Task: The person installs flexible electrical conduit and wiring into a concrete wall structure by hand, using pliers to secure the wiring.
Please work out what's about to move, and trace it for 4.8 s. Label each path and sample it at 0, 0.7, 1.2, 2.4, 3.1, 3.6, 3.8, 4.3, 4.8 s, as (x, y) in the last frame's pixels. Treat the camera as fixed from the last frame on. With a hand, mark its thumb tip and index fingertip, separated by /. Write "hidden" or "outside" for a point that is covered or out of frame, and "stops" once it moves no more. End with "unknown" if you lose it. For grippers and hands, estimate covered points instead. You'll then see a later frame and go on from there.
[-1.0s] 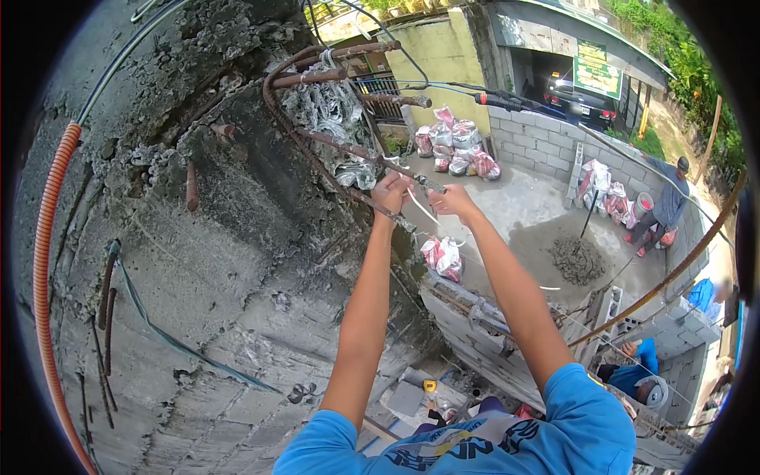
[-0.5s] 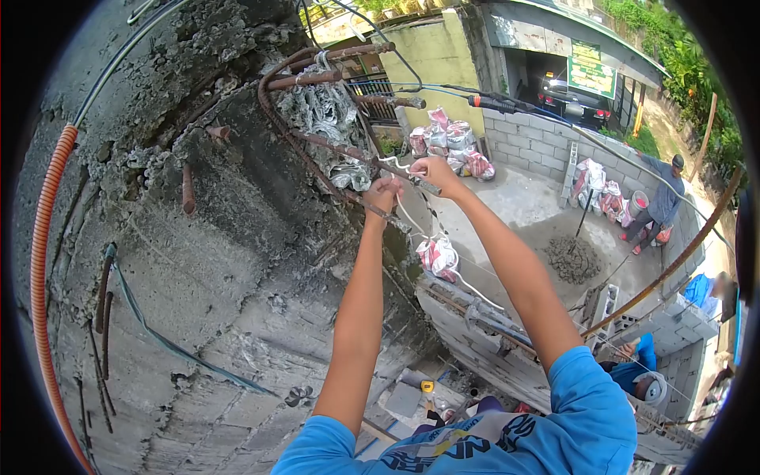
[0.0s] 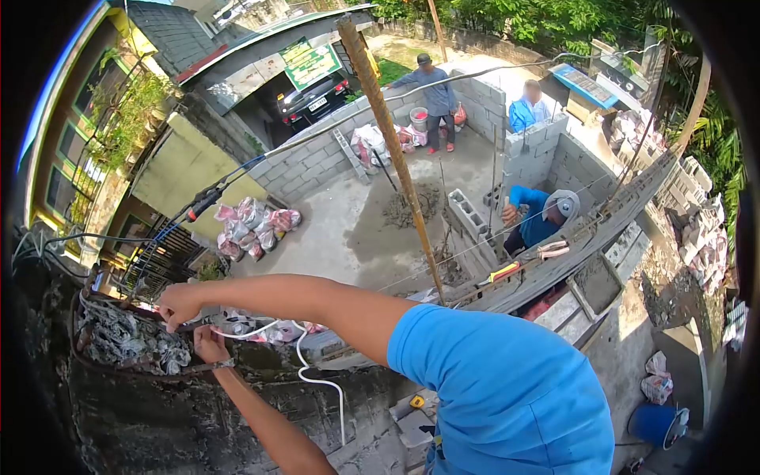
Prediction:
white electrical wire: (291, 325) (288, 349) (281, 369) (264, 345) (250, 340) (267, 298) (304, 308) (339, 348) (352, 400)
left hand: (204, 323)/(205, 326) (196, 329)/(200, 326) (196, 333)/(202, 327) (186, 312)/(191, 303) (212, 323)/(212, 317) (288, 342)/(277, 329) (307, 348)/(302, 342) (359, 398)/(334, 389) (386, 443)/(372, 450)
right hand: (175, 337)/(178, 324) (161, 338)/(161, 314) (170, 339)/(157, 311) (170, 310)/(162, 310) (162, 304)/(161, 303) (220, 252)/(219, 252) (264, 255)/(263, 255) (292, 272)/(288, 274) (310, 332)/(308, 335)

